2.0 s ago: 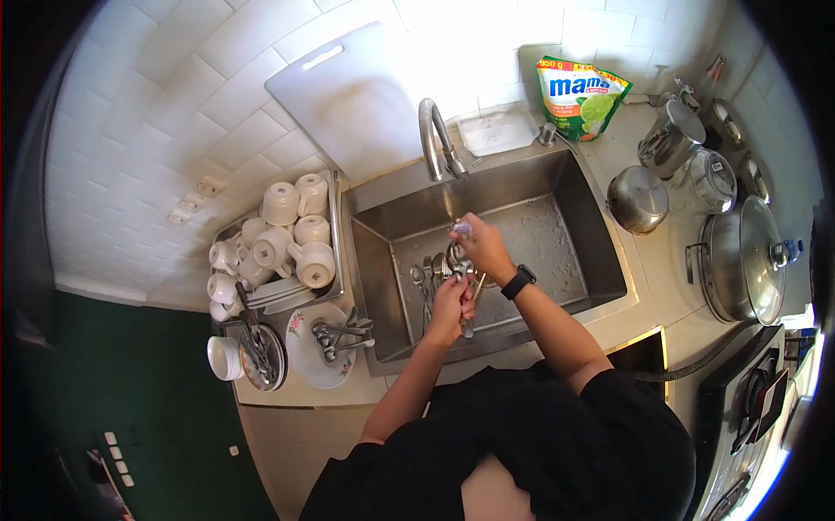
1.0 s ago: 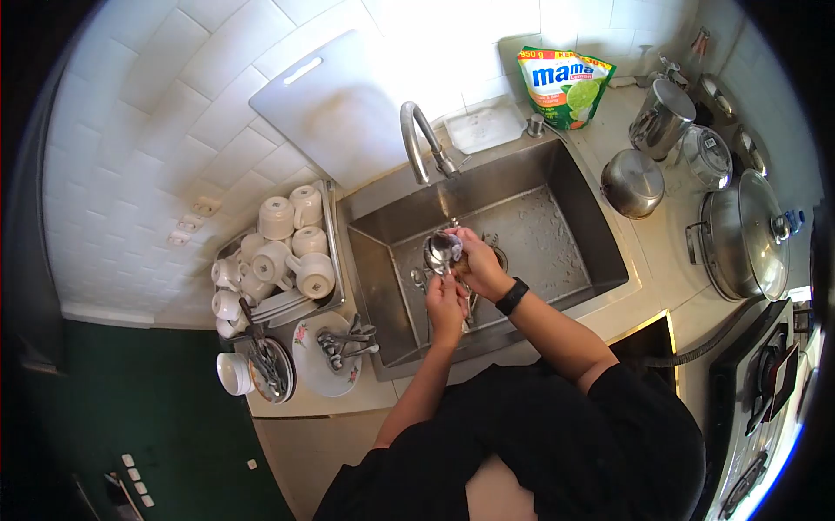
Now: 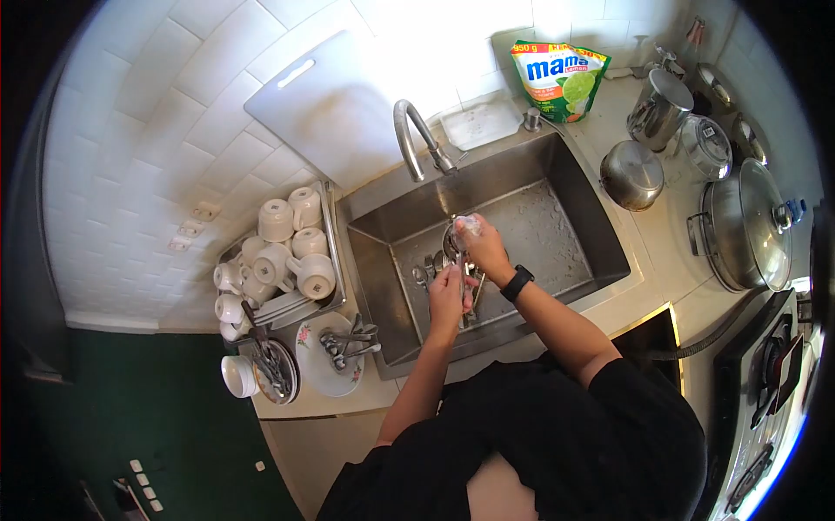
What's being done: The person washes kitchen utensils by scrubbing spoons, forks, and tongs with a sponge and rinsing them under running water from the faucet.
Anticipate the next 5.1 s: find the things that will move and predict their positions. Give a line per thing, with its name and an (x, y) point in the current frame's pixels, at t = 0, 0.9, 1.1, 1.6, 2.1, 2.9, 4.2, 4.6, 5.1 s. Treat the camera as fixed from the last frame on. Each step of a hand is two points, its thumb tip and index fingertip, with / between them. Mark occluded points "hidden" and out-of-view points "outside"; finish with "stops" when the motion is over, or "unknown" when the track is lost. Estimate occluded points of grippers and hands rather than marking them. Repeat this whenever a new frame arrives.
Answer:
purple and yellow sponge: (468, 227) (464, 232) (469, 232) (458, 232) (463, 248) (468, 241) (452, 235) (461, 211) (450, 250)
bunch of steel spoons: (457, 254) (444, 250) (452, 250) (452, 265) (467, 280) (459, 268) (437, 255) (438, 252) (445, 261)
left hand: (455, 268)/(467, 266) (451, 269)/(455, 264) (455, 268)/(460, 264) (445, 275)/(453, 272) (457, 288)/(462, 293) (457, 285)/(451, 291) (451, 269)/(443, 275) (433, 269)/(428, 267) (441, 272)/(435, 268)
right hand: (455, 235)/(462, 222) (453, 233)/(461, 230) (456, 232)/(461, 230) (451, 237)/(453, 222) (459, 259)/(460, 245) (463, 252)/(460, 239) (439, 246)/(444, 242) (453, 215)/(459, 203) (443, 256)/(446, 248)

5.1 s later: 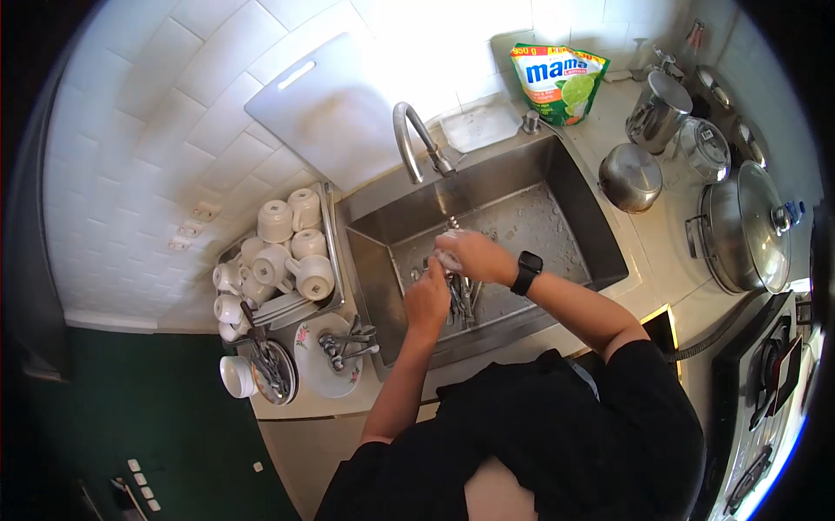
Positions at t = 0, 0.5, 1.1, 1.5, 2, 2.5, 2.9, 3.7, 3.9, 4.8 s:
purple and yellow sponge: (449, 251) (451, 240) (477, 144) (462, 118) stops
bunch of steel spoons: (444, 263) (429, 254) (437, 227) (435, 231) (431, 227) (431, 223) (433, 222) (421, 250) (419, 250) (435, 243)
left hand: (440, 274)/(434, 269) (435, 258)/(449, 271) (438, 237)/(449, 240) (447, 237)/(455, 229) (441, 234)/(449, 225) (443, 230)/(450, 221) (443, 229)/(451, 220) (430, 250)/(432, 246) (427, 252)/(429, 247) (448, 248)/(451, 247)
right hand: (442, 257)/(445, 250) (443, 233)/(442, 231) (467, 140)/(477, 131) (477, 144)/(478, 133) (444, 167)/(452, 168) (442, 168)/(454, 164) (442, 169)/(454, 163) (426, 204)/(416, 201) (423, 214)/(414, 218) (435, 219)/(429, 217)

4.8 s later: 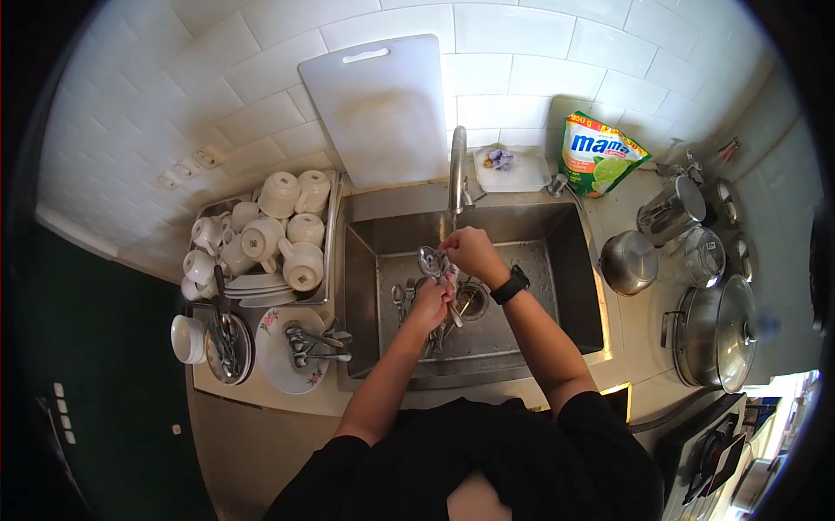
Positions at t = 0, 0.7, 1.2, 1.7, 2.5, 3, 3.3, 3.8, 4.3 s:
bunch of steel spoons: (436, 271) (442, 265) (421, 270) (444, 269) (460, 278) (451, 268) (465, 255) (452, 262) (445, 260)
left hand: (447, 279)/(451, 279) (442, 266)/(447, 276) (426, 269)/(433, 276) (448, 273)/(455, 279) (463, 277)/(472, 281) (457, 281)/(457, 278) (449, 283)/(443, 251) (454, 278)/(456, 279) (451, 274)/(450, 272)
right hand: (449, 250)/(443, 246) (448, 250)/(441, 243) (446, 214)/(432, 211) (429, 206)/(417, 216) (468, 264)/(464, 259) (464, 253)/(470, 245) (461, 258)/(466, 238) (460, 257)/(459, 243) (463, 245)/(459, 250)

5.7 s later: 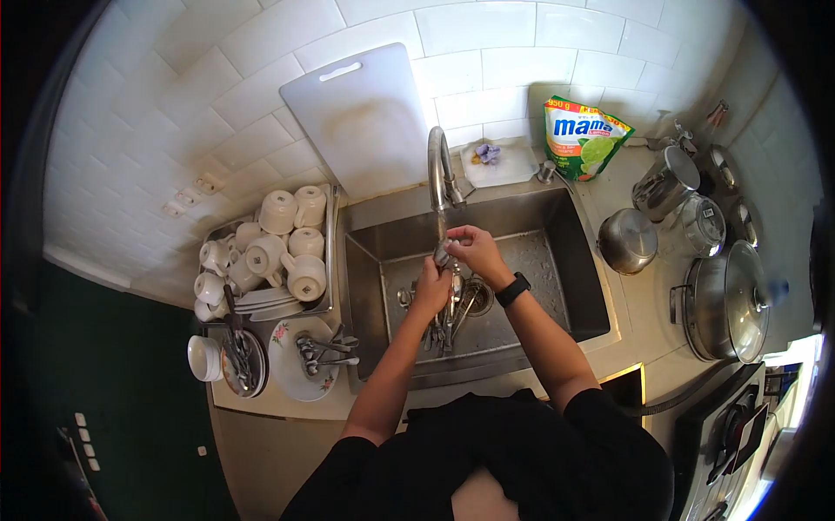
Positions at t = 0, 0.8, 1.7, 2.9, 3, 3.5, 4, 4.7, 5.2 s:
bunch of steel spoons: (445, 262) (447, 276) (449, 274) (460, 264) (458, 263) (463, 260) (457, 263) (455, 261) (447, 256)
left hand: (447, 265)/(447, 265) (449, 271)/(457, 273) (456, 278)/(462, 274) (448, 246)/(454, 239) (446, 245)/(450, 241) (450, 249)/(451, 246) (455, 247)/(457, 240) (457, 252)/(464, 247) (458, 261)/(454, 260)
right hand: (447, 244)/(448, 237) (459, 250)/(460, 249) (456, 248)/(459, 242) (479, 282)/(480, 291) (476, 282)/(476, 290) (481, 276)/(481, 284) (474, 280)/(472, 289) (474, 276)/(473, 285) (447, 239)/(442, 238)

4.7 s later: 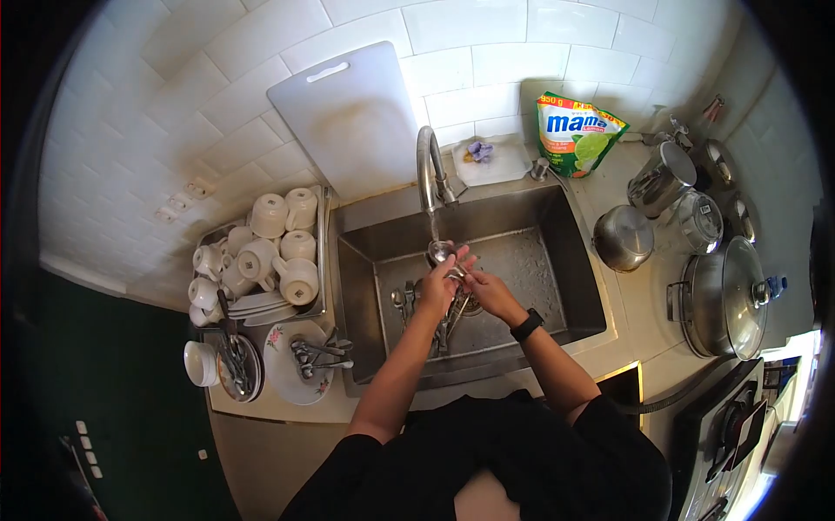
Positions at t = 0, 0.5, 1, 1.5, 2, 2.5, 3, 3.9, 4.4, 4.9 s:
bunch of steel spoons: (447, 262) (439, 257) (440, 262) (420, 298) (419, 305) (315, 339) stops
left hand: (449, 254)/(456, 248) (451, 261)/(447, 260) (448, 256)/(442, 258) (430, 294)/(415, 298) (397, 360)/(400, 346) (297, 382)/(282, 369) (300, 364)/(287, 344) (415, 330)/(413, 327) (428, 313)/(415, 304) (416, 300)/(415, 302)
right hand: (467, 277)/(466, 286) (438, 240)/(434, 239) (465, 221)/(459, 200) (438, 325)/(441, 315) (432, 323)/(445, 324) (328, 355)/(336, 349) (318, 348)/(319, 342) (504, 331)/(503, 322) (488, 319)/(488, 310) (485, 317)/(484, 308)

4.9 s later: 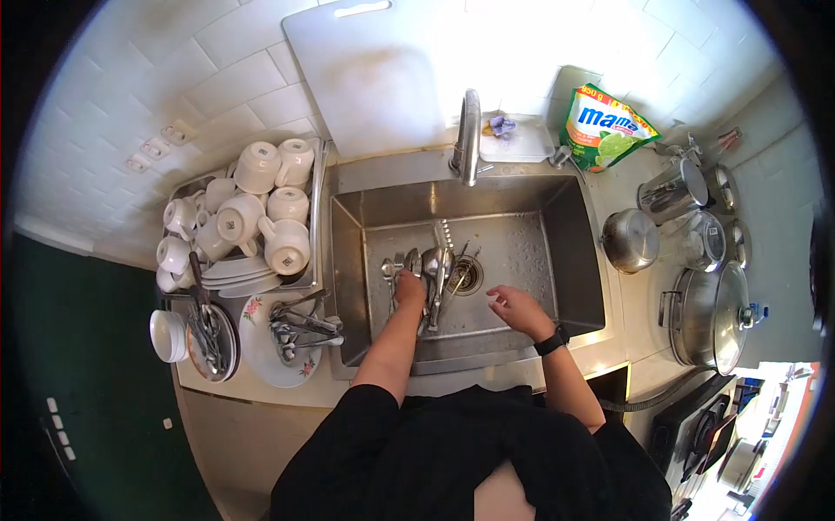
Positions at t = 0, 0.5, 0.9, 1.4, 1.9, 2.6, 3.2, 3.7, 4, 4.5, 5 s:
bunch of steel forks: (403, 267) (393, 269) (398, 265) (402, 262) (445, 250) (439, 237) (453, 225) (469, 228) (465, 232) (442, 221) (455, 236)
left hand: (409, 274)/(407, 276) (409, 282)/(400, 275) (408, 282)/(400, 278) (404, 269)/(403, 265) (446, 252)/(459, 242) (443, 240)/(447, 221) (466, 238)/(461, 206) (471, 217)/(479, 206) (474, 227)/(481, 223) (444, 210)/(450, 204) (465, 243)/(476, 241)
right hand: (493, 304)/(492, 293) (487, 301)/(486, 290) (492, 306)/(489, 295) (481, 302)/(479, 293) (464, 284)/(471, 278) (482, 177)/(480, 174) (464, 174)/(468, 164) (491, 161)/(487, 159) (490, 171)/(488, 164) (490, 208)/(480, 209) (465, 274)/(466, 263)

